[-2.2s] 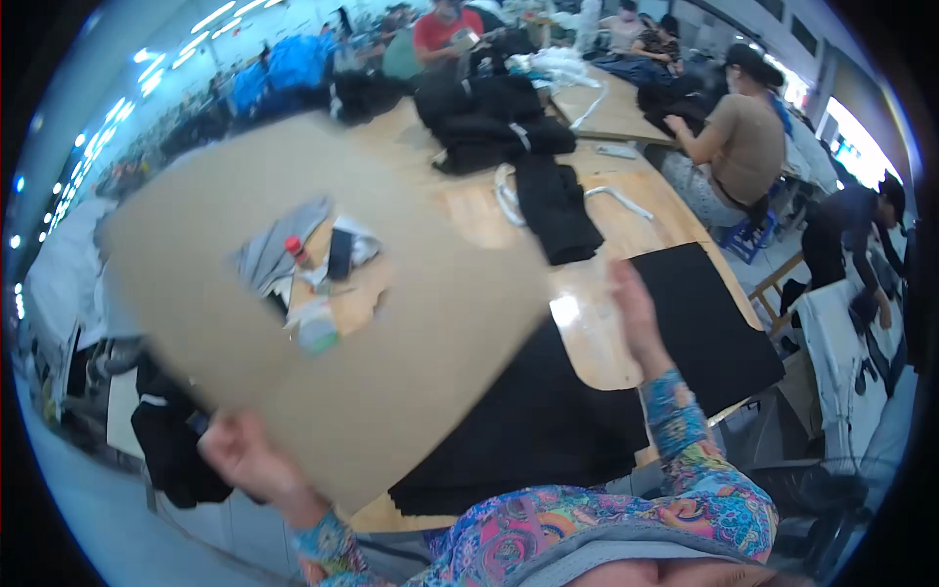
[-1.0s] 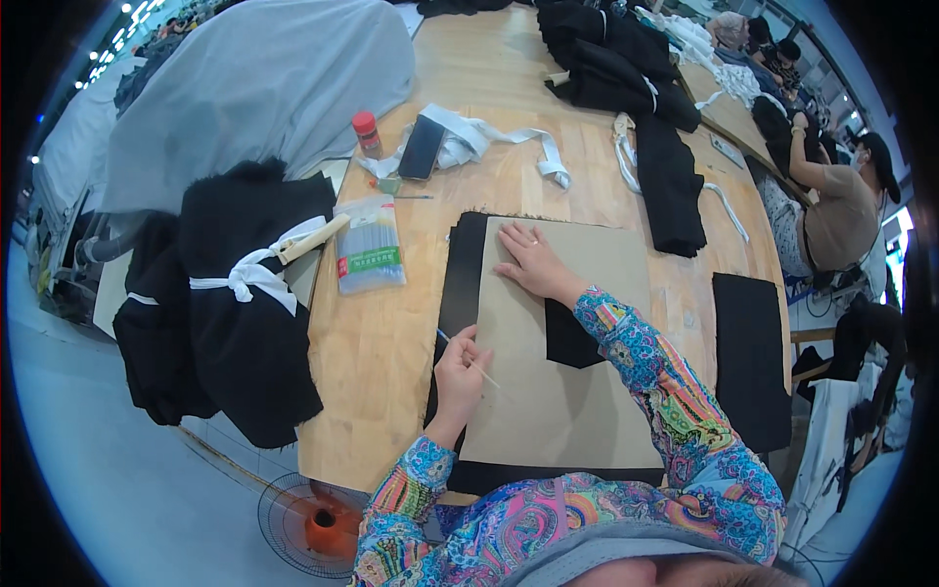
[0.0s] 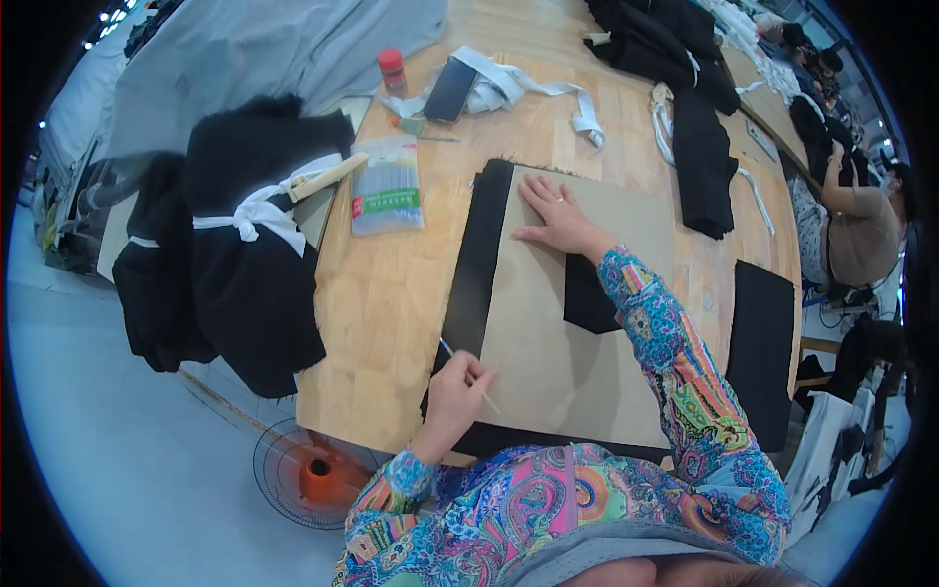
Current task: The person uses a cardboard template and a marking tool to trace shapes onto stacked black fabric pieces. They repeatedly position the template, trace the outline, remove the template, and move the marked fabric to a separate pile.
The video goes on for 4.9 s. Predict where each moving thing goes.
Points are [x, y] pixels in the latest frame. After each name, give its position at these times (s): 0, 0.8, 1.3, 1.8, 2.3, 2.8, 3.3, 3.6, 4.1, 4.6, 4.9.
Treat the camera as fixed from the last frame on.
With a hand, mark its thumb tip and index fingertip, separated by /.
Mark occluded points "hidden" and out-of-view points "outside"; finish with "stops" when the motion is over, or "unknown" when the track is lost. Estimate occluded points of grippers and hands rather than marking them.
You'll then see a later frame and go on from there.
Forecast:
thin marking pen: [469, 376] [457, 396] [451, 401] [451, 389] [512, 311] [499, 304] [587, 250] [589, 248] [587, 250] [527, 239] [528, 240]
left hand: [492, 370]/[476, 373] [475, 388]/[461, 393] [469, 395]/[454, 397] [472, 389]/[459, 379] [519, 322]/[514, 308] [514, 305]/[504, 295] [604, 252]/[600, 248] [601, 251]/[596, 247] [599, 250]/[593, 246] [541, 240]/[535, 236] [543, 239]/[536, 237]

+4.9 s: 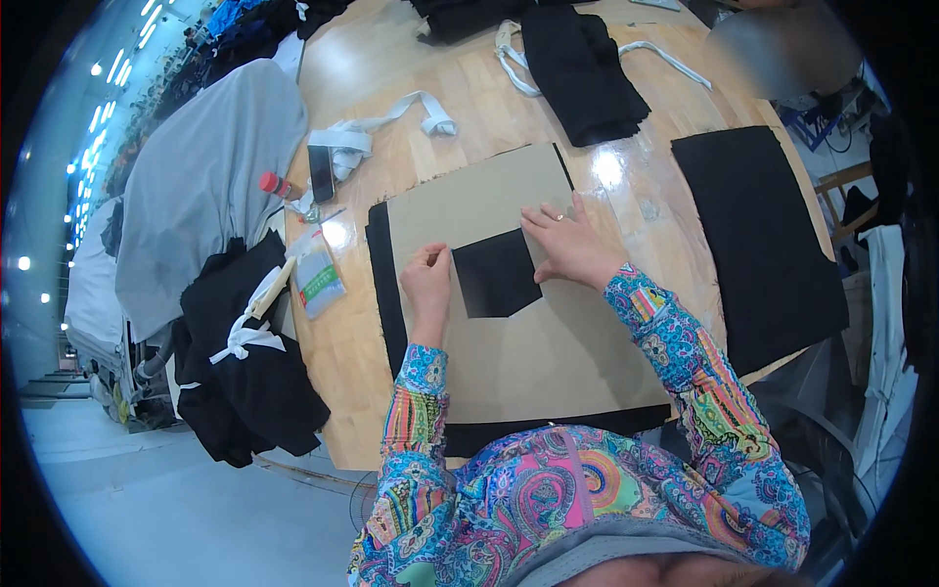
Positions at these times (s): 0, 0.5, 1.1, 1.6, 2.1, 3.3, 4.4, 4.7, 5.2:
thin marking pen: [433, 255] [433, 256] [438, 274] [442, 290] [452, 323] [450, 323] [516, 306] [492, 319] [487, 323]

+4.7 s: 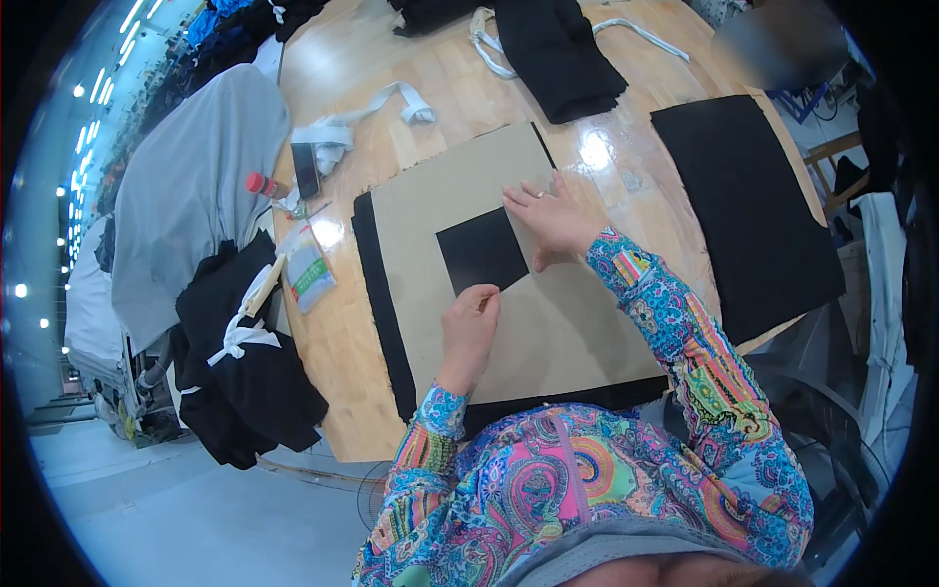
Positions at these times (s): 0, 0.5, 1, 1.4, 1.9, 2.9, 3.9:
brown cardboard template with pocket cutout: [493, 271] [492, 272] hidden hidden hidden [493, 274] [401, 280]
thin marking pen: [481, 301] [476, 305] [481, 219] [484, 216] [487, 216] [401, 329] [299, 382]
left hand: [494, 296]/[493, 291] [488, 300]/[487, 295] [491, 212]/[490, 208] [495, 208]/[492, 206] [498, 209]/[495, 207] [413, 317]/[403, 310] [307, 371]/[308, 386]

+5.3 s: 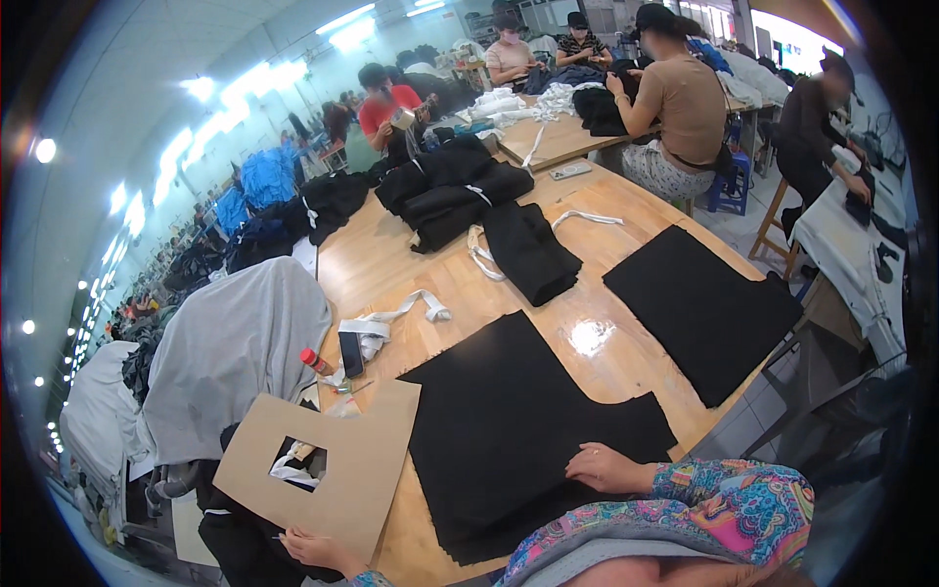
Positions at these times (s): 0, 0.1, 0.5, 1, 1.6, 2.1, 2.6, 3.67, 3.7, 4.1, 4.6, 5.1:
thin marking pen: [298, 539] [327, 534] [467, 489] [474, 455] [414, 444] [522, 211] [659, 352] [650, 431] [645, 435] [567, 447] [502, 459] [437, 520]
black fabric piece: [506, 437] [501, 440] [507, 435] [526, 425] [644, 377] [630, 206] [695, 290] [694, 317] [694, 316] [690, 306] stops
left hand: [296, 533]/[291, 532] [340, 520]/[336, 513] [482, 486]/[477, 486] [487, 458]/[484, 450] [463, 418]/[437, 431] [552, 194]/[543, 200] [673, 345]/[667, 343] [671, 413]/[666, 410] [663, 419]/[658, 416] [591, 436]/[585, 439] [521, 441]/[517, 446] [442, 497]/[441, 504]
right hand: [575, 480]/[569, 478] [569, 468]/[564, 464] [553, 444]/[547, 437] [575, 447]/[566, 436] [744, 302]/[743, 281] [735, 132]/[727, 125] [783, 266]/[777, 258] [773, 323]/[786, 304] [770, 328]/[786, 308] [744, 365]/[762, 332] [704, 319]/[710, 300] [632, 283]/[634, 285]

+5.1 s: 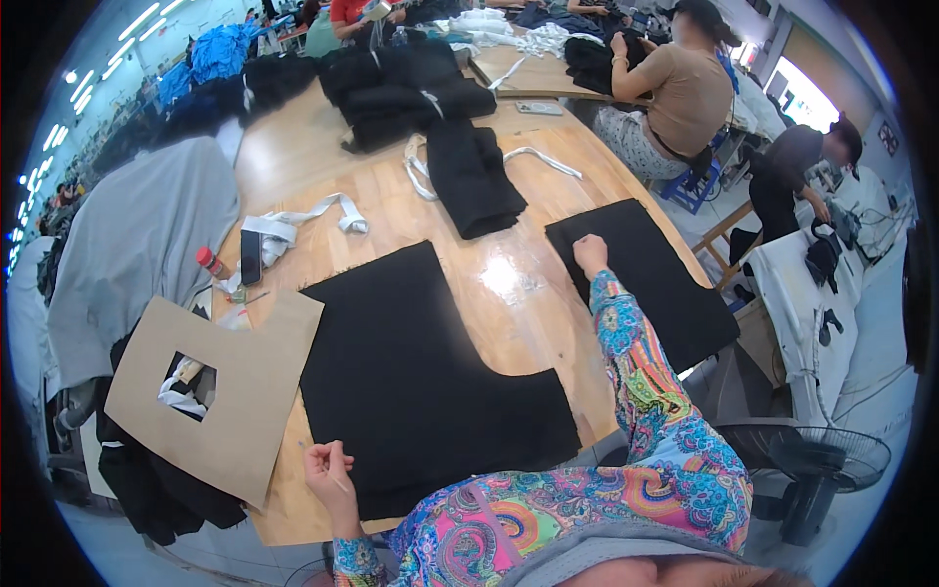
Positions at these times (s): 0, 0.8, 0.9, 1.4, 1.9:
thin marking pen: [329, 468] [512, 435] [530, 431] [514, 420] [541, 419]
black fabric piece: [414, 382] [414, 382] [414, 382] [395, 381] [400, 378]
left hand: [335, 442]/[333, 450] [515, 459]/[515, 443] [531, 454]/[530, 440] [528, 429]/[518, 424] [553, 429]/[541, 424]
right hand: [576, 242]/[576, 244] [448, 265]/[450, 261] [439, 259]/[442, 254] [432, 259]/[437, 255] [444, 249]/[448, 246]

